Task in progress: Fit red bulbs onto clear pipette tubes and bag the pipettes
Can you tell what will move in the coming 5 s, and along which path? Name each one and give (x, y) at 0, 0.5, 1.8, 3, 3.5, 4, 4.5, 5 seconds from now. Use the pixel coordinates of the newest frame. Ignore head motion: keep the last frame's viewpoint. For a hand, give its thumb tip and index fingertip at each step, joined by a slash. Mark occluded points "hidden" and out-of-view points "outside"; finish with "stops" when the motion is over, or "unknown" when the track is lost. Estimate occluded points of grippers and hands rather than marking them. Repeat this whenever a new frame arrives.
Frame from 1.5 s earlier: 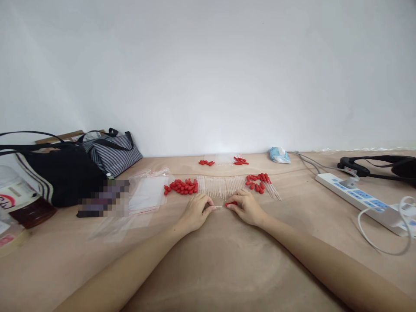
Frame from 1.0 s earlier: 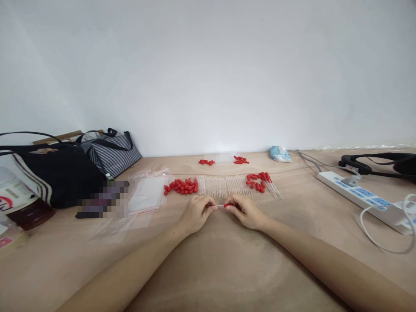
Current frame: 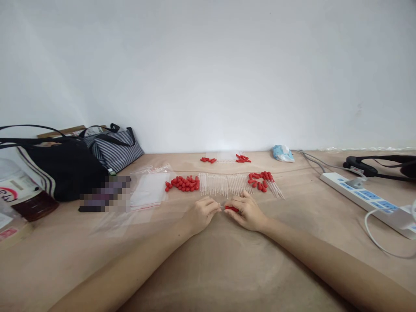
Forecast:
red rubber bulb: (231, 209) (230, 209) (234, 188) hidden hidden hidden hidden hidden
clear pipette tube: (220, 206) (221, 207) (222, 196) hidden hidden hidden hidden hidden
red rubber bulb: hidden hidden hidden hidden (239, 201) (240, 204) (235, 199) (231, 204)
left hand: (220, 209)/(220, 214) (222, 210)/(221, 217) (219, 202)/(220, 211) (221, 213)/(222, 211) (205, 181)/(202, 180) (207, 179)/(202, 177) (213, 202)/(218, 200) (213, 205)/(221, 203)
right hand: (227, 211)/(224, 210) (224, 212)/(223, 212) (230, 197)/(229, 194) (249, 182)/(247, 180) (240, 205)/(236, 204) (238, 207)/(231, 207) (234, 202)/(231, 202) (228, 207)/(227, 208)

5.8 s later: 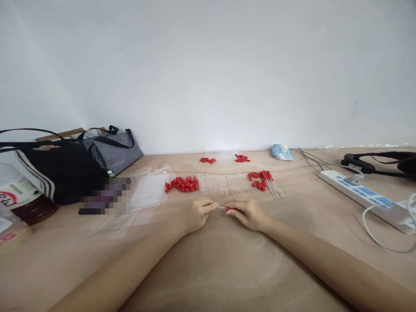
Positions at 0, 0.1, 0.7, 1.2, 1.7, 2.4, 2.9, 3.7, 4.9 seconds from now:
red rubber bulb: (231, 209) (232, 208) (232, 209) (232, 193) (270, 168) (272, 176) (325, 205) (357, 260) hidden
clear pipette tube: (219, 207) (220, 207) (221, 208) (220, 200) hidden hidden (312, 207) (331, 243) hidden
right hand: (229, 212)/(224, 212) (228, 213)/(225, 213) (226, 213)/(223, 213) (225, 200)/(226, 199) (266, 170)/(267, 168) (264, 176)/(267, 177) (256, 182)/(258, 184) (317, 234)/(315, 234) (255, 186)/(252, 185)

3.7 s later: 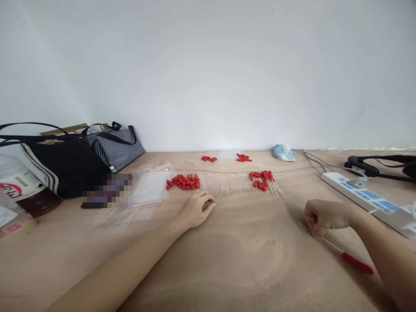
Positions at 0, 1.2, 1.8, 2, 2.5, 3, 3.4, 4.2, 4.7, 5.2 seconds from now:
red rubber bulb: hidden hidden (239, 194) (236, 192) (238, 195) (235, 194) (227, 196) (228, 203) (228, 205) (245, 185)
clear pipette tube: hidden hidden hidden hidden hidden (215, 186) (215, 198) (218, 202) (219, 204) (232, 181)
left hand: (213, 205)/(215, 204) (214, 206)/(215, 205) (203, 180)/(197, 179) (205, 178)/(200, 177) (205, 179)/(201, 176) (212, 186)/(212, 188) (211, 198)/(215, 200) (211, 205)/(219, 204) (214, 206)/(220, 206) (208, 199)/(210, 184)
right hand: (317, 236)/(315, 236) (255, 186)/(252, 185) (238, 198)/(236, 198) (237, 199)/(237, 200) (238, 199)/(235, 196) (236, 196)/(232, 195) (225, 199)/(222, 200) (225, 206)/(224, 208) (223, 209)/(221, 207) (242, 186)/(240, 186)

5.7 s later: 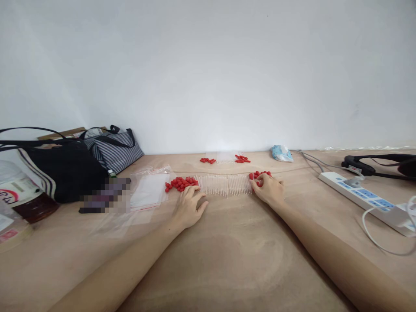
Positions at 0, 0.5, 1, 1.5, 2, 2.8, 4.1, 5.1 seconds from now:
red rubber bulb: hidden hidden hidden (239, 192) (240, 189) (230, 199) (231, 206) (272, 179)
clear pipette tube: hidden hidden hidden hidden (218, 182) (218, 200) (220, 205) hidden
left hand: (205, 202)/(206, 197) (205, 202)/(206, 199) (211, 190)/(209, 188) (223, 184)/(217, 185) (218, 180)/(217, 182) (209, 203)/(217, 202) (212, 209)/(223, 206) (207, 203)/(211, 189)
right hand: (254, 181)/(258, 182) (258, 185)/(257, 183) (259, 182)/(261, 184) (241, 196)/(241, 196) (243, 194)/(238, 187) (233, 203)/(228, 202) (228, 209)/(225, 209) (269, 178)/(268, 179)

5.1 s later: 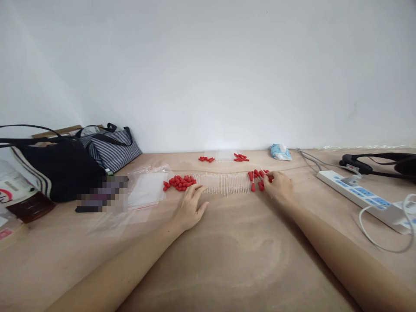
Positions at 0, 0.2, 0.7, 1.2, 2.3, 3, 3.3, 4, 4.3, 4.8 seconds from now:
red rubber bulb: hidden hidden hidden (240, 185) (228, 197) (227, 204) (228, 206) (228, 206) (243, 191) (264, 182)
clear pipette tube: hidden hidden hidden hidden (210, 198) (215, 204) (217, 206) (217, 207) (229, 187) hidden
left hand: (205, 201)/(209, 187) (205, 203)/(209, 191) (206, 204)/(209, 197) (216, 193)/(216, 193) (207, 200)/(208, 201) (210, 206)/(216, 206) (212, 208)/(217, 209) (214, 209)/(218, 209) (206, 202)/(209, 187) (204, 202)/(208, 193)
right hand: (267, 177)/(266, 177) (266, 180)/(268, 180) (260, 185)/(263, 189) (244, 187)/(247, 190) (227, 200)/(223, 195) (224, 207)/(219, 208) (224, 209)/(221, 211) (221, 211)/(216, 211) (238, 192)/(234, 189) (260, 180)/(264, 183)

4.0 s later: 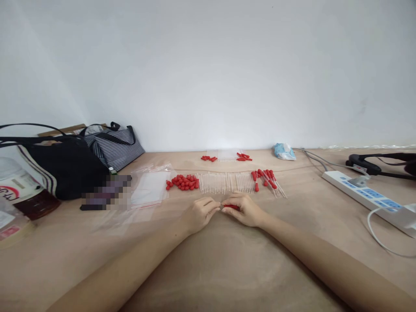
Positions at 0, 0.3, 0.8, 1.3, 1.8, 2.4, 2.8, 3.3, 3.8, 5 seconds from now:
red rubber bulb: (231, 206) (247, 191) (268, 182) hidden hidden hidden hidden hidden hidden hidden
clear pipette tube: (220, 206) (233, 186) hidden hidden hidden hidden hidden hidden hidden hidden
red rubber bulb: hidden hidden hidden hidden (253, 174) (244, 197) (241, 199) (234, 197) (229, 201) (231, 209)
clear pipette tube: hidden hidden hidden hidden hidden hidden hidden (212, 196) (217, 200) (220, 206)
left hand: (217, 208)/(221, 209) (209, 201)/(212, 186) (207, 202)/(210, 193) (208, 202)/(210, 197) (212, 198)/(212, 196) (225, 183)/(223, 182) (226, 181)/(224, 181) (202, 198)/(209, 196) (206, 201)/(216, 200) (210, 209)/(222, 207)
right hand: (224, 211)/(219, 210) (241, 192)/(237, 188) (264, 180)/(267, 183) (259, 177)/(260, 178) (253, 176)/(254, 175) (243, 199)/(243, 200) (240, 199)/(234, 197) (232, 199)/(228, 193) (226, 206)/(221, 202) (226, 213)/(222, 212)

